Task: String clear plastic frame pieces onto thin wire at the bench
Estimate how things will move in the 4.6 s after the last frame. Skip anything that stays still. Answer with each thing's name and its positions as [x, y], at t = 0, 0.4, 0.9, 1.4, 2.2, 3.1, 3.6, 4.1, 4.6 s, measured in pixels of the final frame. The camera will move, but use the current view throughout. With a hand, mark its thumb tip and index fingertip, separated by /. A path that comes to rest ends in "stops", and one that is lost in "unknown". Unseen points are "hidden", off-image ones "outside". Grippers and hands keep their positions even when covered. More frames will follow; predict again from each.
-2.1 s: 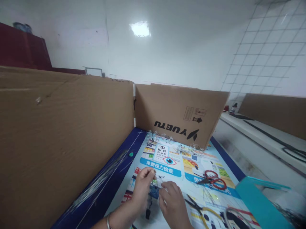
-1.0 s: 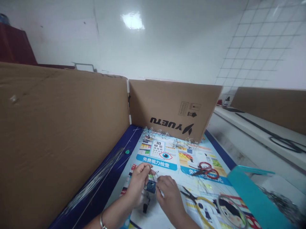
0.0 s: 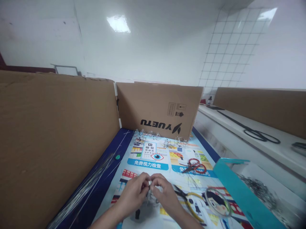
clear bead and wire frame: [151, 193] [148, 192] [145, 197] [145, 205] [146, 202] [146, 206] [147, 201] [144, 203] [145, 201]
left hand: [145, 187]/[152, 183] [144, 187]/[150, 187] [141, 183]/[143, 180] [146, 185]/[147, 181] [147, 183]/[142, 181] [147, 189]/[145, 191] [139, 199]/[143, 185] [131, 228]/[136, 193] [137, 209]/[136, 191]
right hand: [154, 189]/[152, 191] [149, 196]/[145, 191] [149, 195]/[146, 195] [148, 190]/[147, 185] [149, 191]/[149, 193] [147, 196]/[145, 193] [161, 191]/[155, 180] [157, 207]/[151, 189] [156, 199]/[153, 188]

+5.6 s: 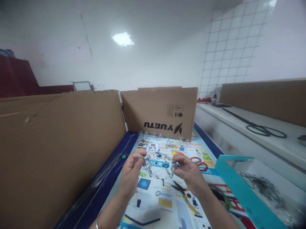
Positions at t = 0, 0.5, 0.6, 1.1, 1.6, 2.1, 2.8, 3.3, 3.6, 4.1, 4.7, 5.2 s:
clear bead and wire frame: [160, 167] [162, 164] [162, 164] [163, 165] [160, 167] [161, 168] [161, 174] [164, 181] [164, 182] [164, 187] [164, 189] [161, 182]
right hand: [174, 171]/[174, 160] [179, 167]/[179, 158] [179, 167]/[179, 158] [179, 171]/[180, 160] [179, 177]/[179, 166] [181, 176]/[180, 165] [181, 174]/[173, 158] [180, 173]/[171, 168] [177, 171]/[168, 174] [174, 175]/[165, 183] [169, 176]/[176, 192] [173, 170]/[166, 169]

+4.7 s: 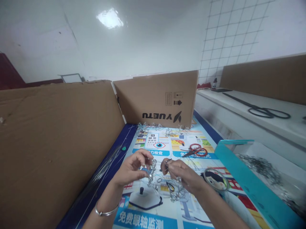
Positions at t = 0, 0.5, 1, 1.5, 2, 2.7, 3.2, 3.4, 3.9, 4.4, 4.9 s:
clear bead and wire frame: [164, 180] [161, 174] [155, 166] [155, 161] [157, 160] [159, 158] [159, 160] [159, 159] [161, 157] stops
left hand: [148, 176]/[143, 169] [144, 172]/[139, 166] [138, 165]/[132, 160] [143, 161]/[135, 156] [147, 162]/[141, 157] [144, 158]/[147, 148] [145, 157]/[149, 150] [145, 159]/[148, 149] [148, 152]/[150, 152] [150, 153]/[155, 150] [150, 155]/[155, 153]
right hand: [169, 167]/[177, 182] [174, 161]/[166, 160] [176, 169]/[168, 155] [171, 164]/[168, 152] [170, 156]/[168, 151] [174, 156]/[175, 149] [173, 157]/[174, 151] [174, 155]/[174, 148] [176, 153]/[176, 148] [175, 154]/[175, 149] [173, 154]/[174, 150]

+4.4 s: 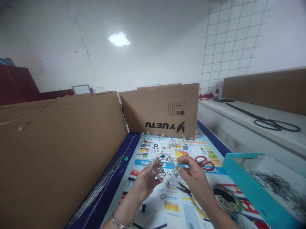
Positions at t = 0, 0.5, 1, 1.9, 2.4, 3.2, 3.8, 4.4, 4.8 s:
clear bead and wire frame: [165, 169] [166, 171] [167, 174] [164, 168] [162, 170] [161, 173] [160, 178] [161, 177] [161, 180]
left hand: [153, 165]/[158, 161] [153, 166]/[158, 165] [158, 175]/[165, 174] [152, 165]/[152, 165] [152, 165]/[147, 162] [151, 167]/[152, 165] [151, 168]/[150, 164] [152, 170]/[153, 170] [152, 170]/[154, 169]
right hand: [179, 167]/[179, 162] [177, 167]/[178, 162] [178, 166]/[178, 162] [179, 162]/[180, 164] [177, 166]/[177, 164] [172, 179]/[169, 169] [175, 192]/[166, 183] [173, 180]/[169, 175] [173, 176]/[167, 177]

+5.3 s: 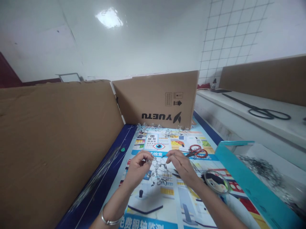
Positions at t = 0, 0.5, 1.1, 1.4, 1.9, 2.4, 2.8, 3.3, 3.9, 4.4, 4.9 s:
clear bead and wire frame: [159, 170] [158, 171] [155, 169] [154, 169] [156, 170] [158, 170] [156, 161] [156, 161] [158, 160] [162, 167] [161, 162]
left hand: [150, 163]/[152, 162] [150, 162]/[151, 163] [147, 160]/[148, 160] [145, 159]/[146, 160] [148, 161]/[149, 161] [150, 162]/[150, 162] [146, 156]/[144, 155] [145, 156]/[143, 152] [147, 155]/[145, 153] [157, 160]/[156, 160] [151, 158]/[149, 157]
right hand: [172, 157]/[167, 164] [165, 166]/[157, 169] [168, 157]/[165, 162] [166, 161]/[162, 160] [168, 161]/[164, 158] [169, 161]/[167, 157] [171, 161]/[169, 155] [168, 161]/[166, 155] [170, 158]/[170, 154] [168, 162]/[166, 159] [173, 160]/[173, 156]

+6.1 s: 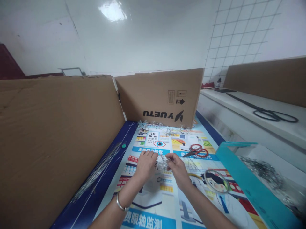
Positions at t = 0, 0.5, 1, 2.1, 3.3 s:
clear bead and wire frame: [162, 164] [161, 167] [161, 165] [160, 169] [154, 167]
left hand: [154, 162]/[158, 158] [155, 174]/[156, 163] [155, 171]/[156, 162] [151, 168]/[153, 166] [141, 172]/[145, 160]
right hand: [167, 160]/[166, 157] [166, 162]/[165, 159] [166, 161]/[165, 158] [165, 168]/[163, 160] [164, 166]/[164, 164]

